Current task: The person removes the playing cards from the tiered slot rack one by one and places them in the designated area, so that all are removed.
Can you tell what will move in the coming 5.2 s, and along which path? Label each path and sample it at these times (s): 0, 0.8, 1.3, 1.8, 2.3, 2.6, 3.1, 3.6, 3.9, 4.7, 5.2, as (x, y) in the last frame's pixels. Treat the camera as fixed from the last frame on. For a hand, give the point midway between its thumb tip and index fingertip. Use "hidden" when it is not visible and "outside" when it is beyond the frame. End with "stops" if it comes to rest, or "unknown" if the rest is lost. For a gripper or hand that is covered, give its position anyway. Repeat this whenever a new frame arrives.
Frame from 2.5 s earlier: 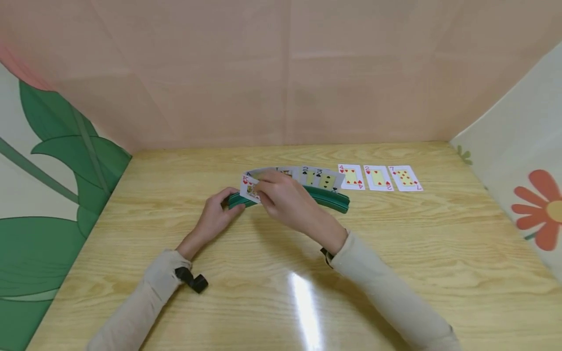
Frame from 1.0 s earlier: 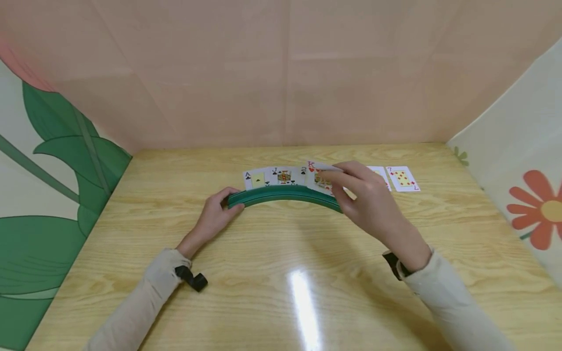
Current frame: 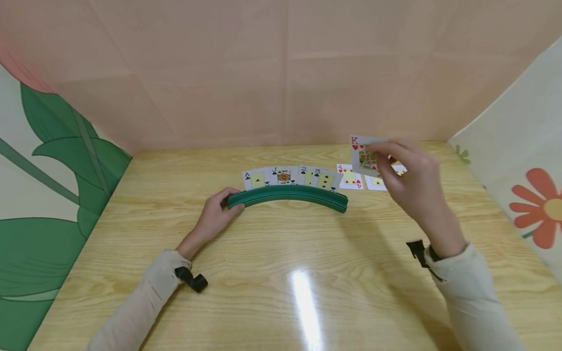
king of hearts playing card: (368, 158) (399, 149) (415, 150) (426, 154) (428, 156) (430, 158) (429, 165) (429, 171) (432, 177) stops
right hand: (385, 152) (417, 139) (432, 139) (444, 148) (446, 151) (446, 154) (445, 161) (446, 166) (446, 173) (447, 180) (448, 182)

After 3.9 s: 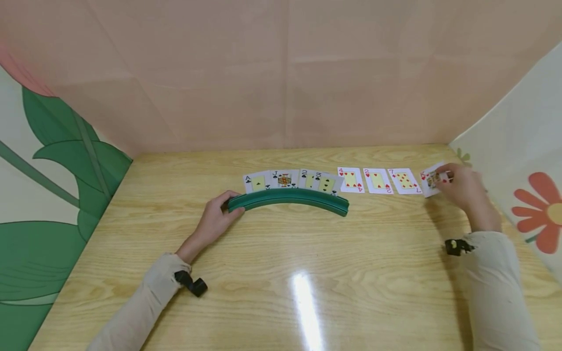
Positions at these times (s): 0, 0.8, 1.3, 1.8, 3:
right hand: (447, 176) (448, 183) (450, 185) (448, 177) (415, 157)

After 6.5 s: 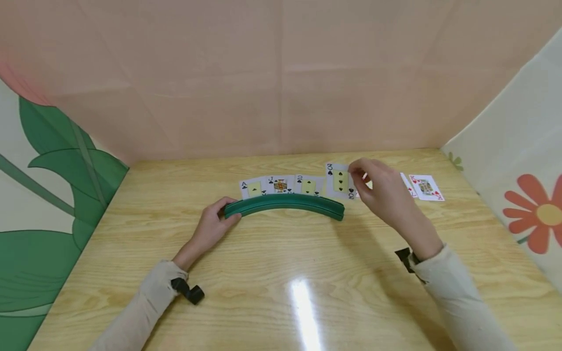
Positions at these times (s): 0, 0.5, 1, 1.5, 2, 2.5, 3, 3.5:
three of spades playing card: (341, 181) (366, 167) (356, 184) (354, 204) (353, 210) stops
right hand: (363, 174) (385, 161) (371, 178) (369, 201) (367, 209) (367, 212) (367, 212) (357, 194)

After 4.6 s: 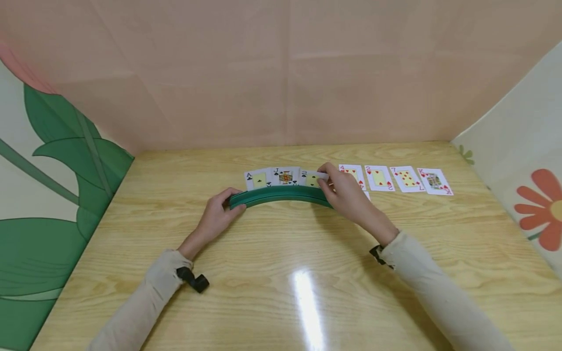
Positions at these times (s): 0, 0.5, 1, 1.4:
two of spades playing card: (313, 180) (313, 181) (326, 181) (346, 187)
right hand: (327, 178) (328, 179) (342, 169) (361, 184)

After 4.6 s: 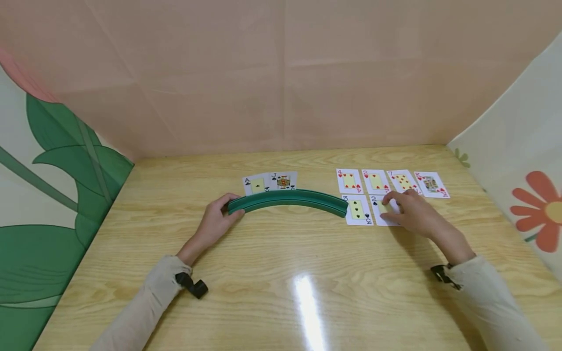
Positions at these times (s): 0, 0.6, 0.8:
right hand: (392, 210) (391, 206) (385, 201)

